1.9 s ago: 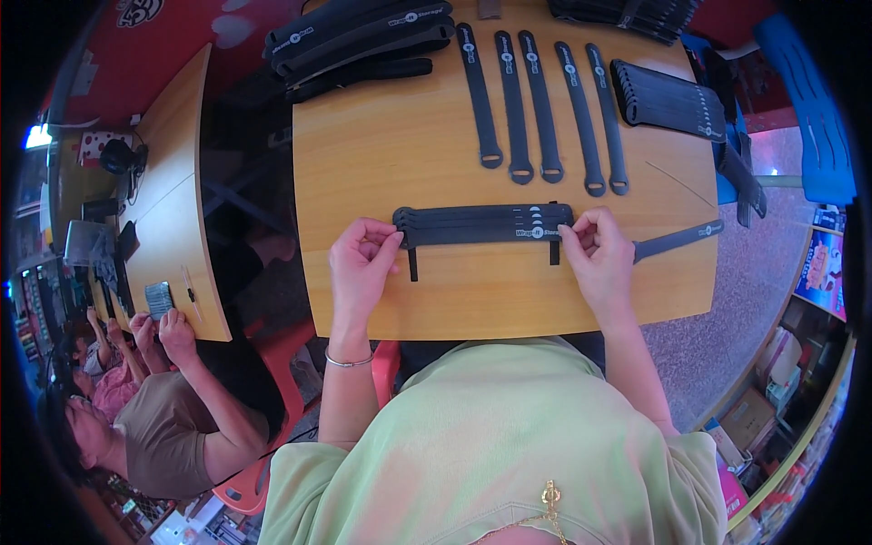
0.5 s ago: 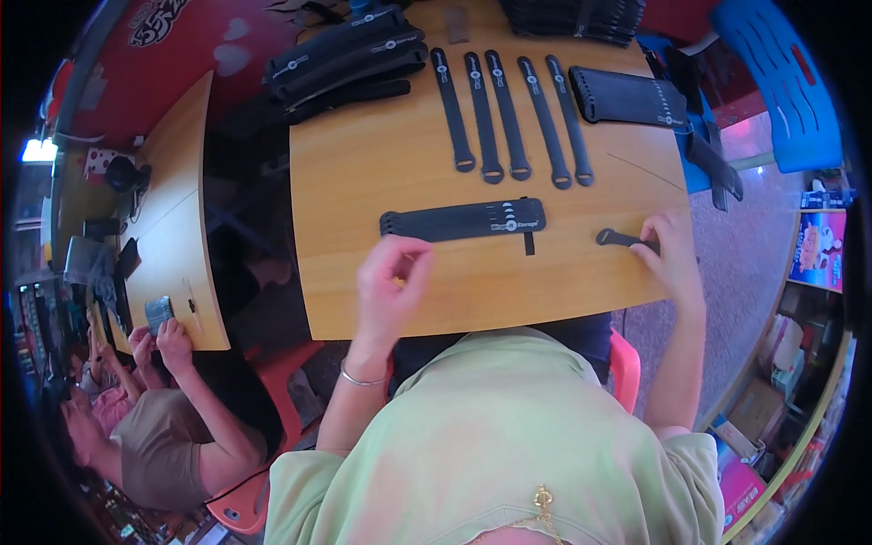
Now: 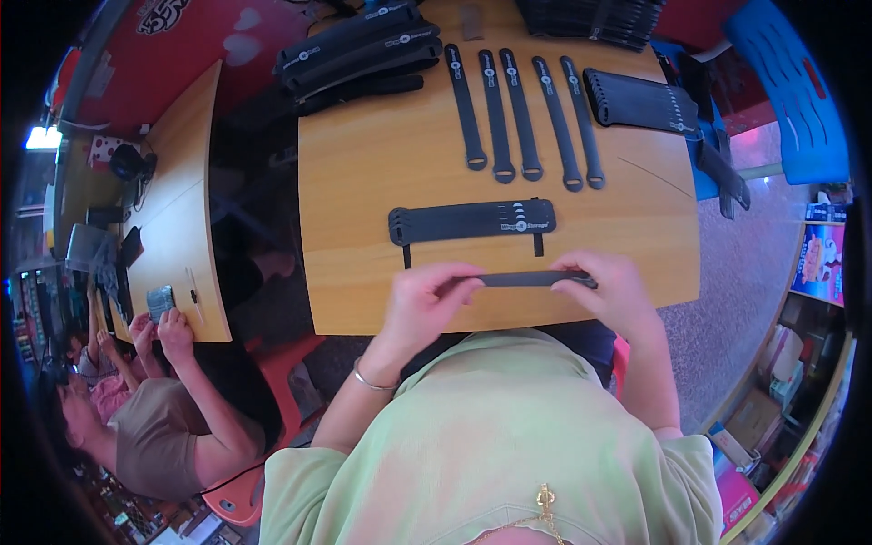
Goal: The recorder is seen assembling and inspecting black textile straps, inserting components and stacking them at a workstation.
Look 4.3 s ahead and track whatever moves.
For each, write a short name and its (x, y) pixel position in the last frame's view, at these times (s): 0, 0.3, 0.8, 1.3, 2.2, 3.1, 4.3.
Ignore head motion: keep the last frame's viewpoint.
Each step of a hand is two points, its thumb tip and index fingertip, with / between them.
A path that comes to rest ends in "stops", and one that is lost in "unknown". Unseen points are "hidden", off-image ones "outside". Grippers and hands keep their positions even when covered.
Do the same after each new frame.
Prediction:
black cable strap with white logo: (520, 279) (488, 257) (481, 247) (474, 236) stops
left hand: (476, 283)/(479, 272) (427, 272)/(429, 261) (402, 258)/(404, 246) (397, 240)/(391, 237) stops
right hand: (566, 280)/(565, 262) (578, 257)/(563, 246) (570, 239)/(563, 226) (563, 233)/(571, 221) (559, 230)/(572, 224) stops

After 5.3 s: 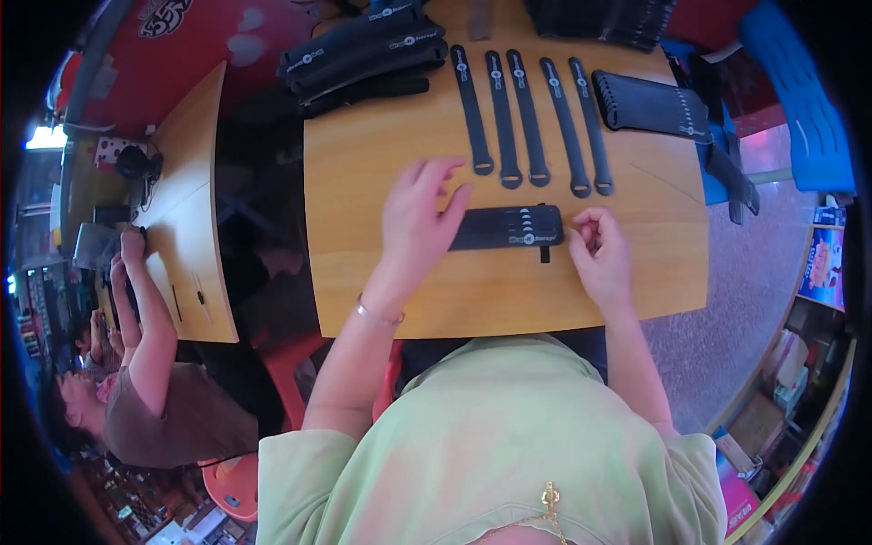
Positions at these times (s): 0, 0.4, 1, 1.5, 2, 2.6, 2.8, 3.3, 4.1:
black cable strap with white logo: (471, 109) (447, 113) (431, 127) (399, 162) (389, 223) (450, 284) (446, 285) (477, 279) (479, 251)
plain black folded fabric strip: (364, 91) (364, 91) (364, 91) (371, 104) (348, 135) (361, 141) stops
left hand: (473, 186)/(462, 169) (451, 165)/(436, 136) (420, 176)/(403, 168) (377, 202)/(370, 196) (384, 251)/(384, 246) (430, 300)/(424, 288) (392, 296)/(390, 286) (412, 282)/(417, 273) (404, 249)/(402, 248)
right hand: (573, 230)/(581, 220) (572, 228)/(579, 223) (573, 229)/(580, 227) (573, 229)/(578, 226) (531, 247)/(532, 210) (462, 253)/(460, 237) (503, 290)/(515, 271) (561, 273)/(556, 262) (567, 246)/(572, 237)

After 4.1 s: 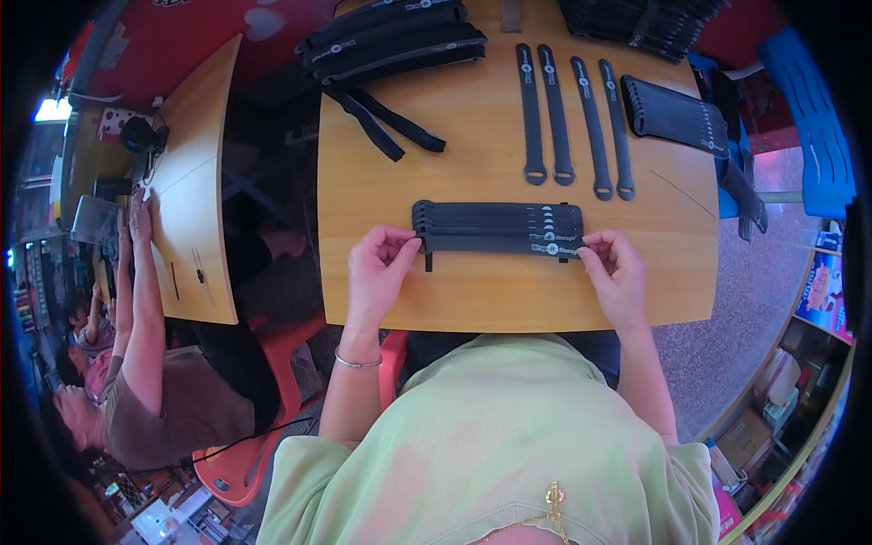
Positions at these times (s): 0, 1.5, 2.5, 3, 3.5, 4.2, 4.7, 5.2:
black cable strap with white logo: (531, 113) (531, 113) (531, 113) (531, 113) (513, 113) (501, 130) (483, 194) (519, 266)
right hand: (585, 246)/(591, 238) (579, 241)/(593, 239) (578, 241)/(595, 235) (555, 156)/(566, 134) (526, 129)/(544, 98) (519, 146)/(528, 143) (512, 231)/(503, 186) (545, 264)/(537, 260)

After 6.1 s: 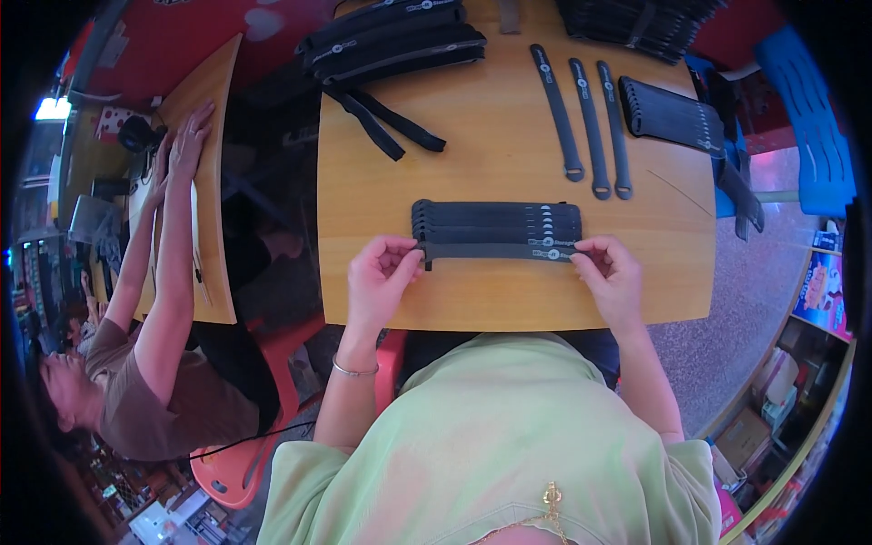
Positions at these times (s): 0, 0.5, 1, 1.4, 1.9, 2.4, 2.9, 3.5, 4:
black cable strap with white logo: (560, 112) (560, 112) (560, 112) (560, 112) (560, 112) (560, 112) (560, 112) (545, 119) (550, 253)
left hand: (419, 249)/(417, 243) (418, 243)/(415, 238) (419, 240)/(414, 238) (419, 241)/(415, 240) (419, 243)/(414, 240) (419, 243)/(414, 241) (416, 240)/(408, 235) (407, 238)/(400, 228) (472, 271)/(480, 248)
right hand: (581, 254)/(581, 244) (579, 249)/(587, 243) (577, 247)/(591, 243) (577, 247)/(592, 243) (575, 244)/(592, 245) (574, 243)/(593, 247) (583, 220)/(597, 209) (551, 124)/(562, 103) (531, 254)/(529, 241)

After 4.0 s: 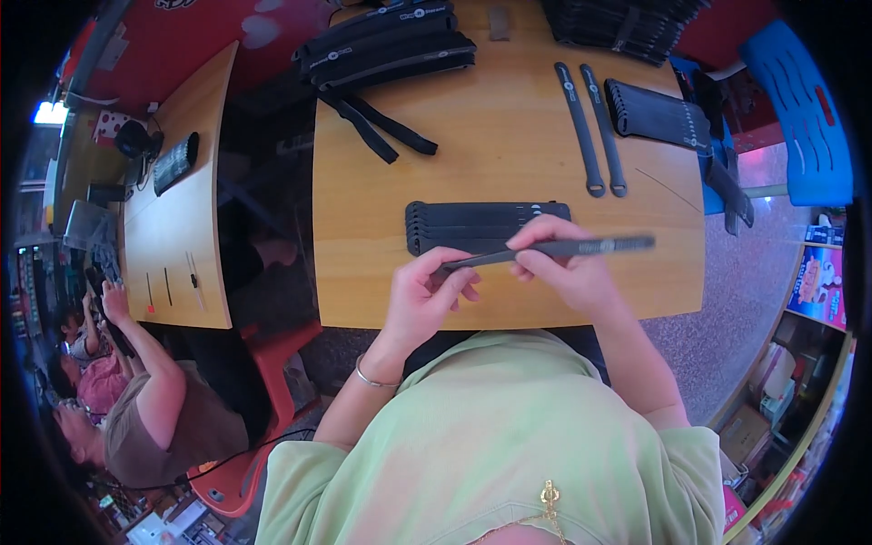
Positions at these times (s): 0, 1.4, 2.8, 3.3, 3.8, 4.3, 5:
black cable strap with white logo: (541, 249) (488, 251) stops
black cable strap with white logo: (580, 128) (580, 128) (580, 128) (580, 128) (559, 125) (562, 201) (491, 262)
black cable strap with white logo: (605, 129) (605, 129) (605, 129) (605, 129) (573, 113) (627, 151) (669, 274)
left hand: (466, 270)/(473, 247) (415, 249)/(409, 247) unknown
right hand: (523, 251)/(520, 238) (570, 252)/(581, 248) (565, 249)/(582, 250) (593, 186)/(606, 167) (574, 138)/(583, 113) (555, 205)/(552, 187) (631, 226)/(595, 221)

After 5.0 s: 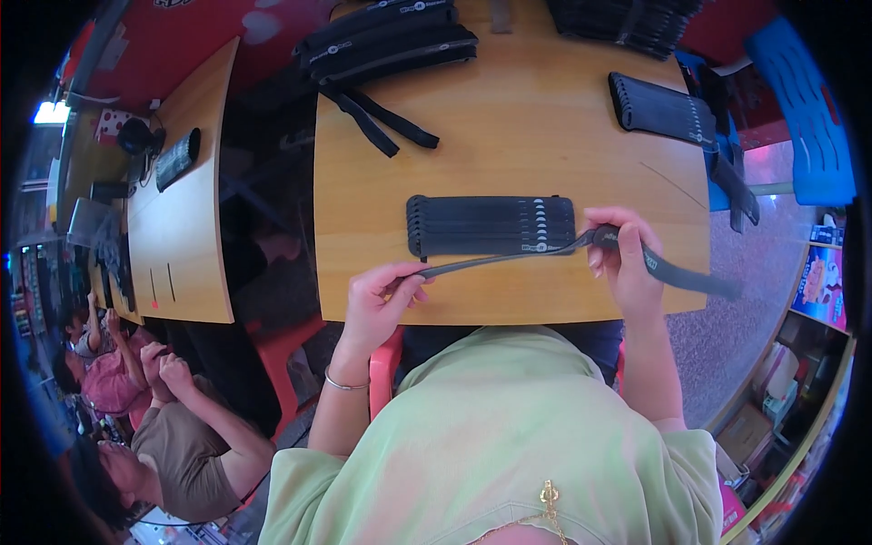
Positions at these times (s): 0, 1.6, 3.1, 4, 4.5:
black cable strap with white logo: (490, 258) (496, 261) (489, 252) (523, 267) (439, 263)
black cable strap with white logo: (670, 274) (647, 273) (633, 234) (634, 245) (571, 243)
left hand: (418, 275)/(428, 265) (423, 260)/(428, 250) (414, 247)/(411, 246) (512, 274)/(517, 250) (465, 271)/(471, 263)
right hand: (634, 221)/(597, 216) (584, 258)/(583, 249) (572, 259)/(601, 274) (559, 279)/(599, 291) (526, 278)/(502, 255)

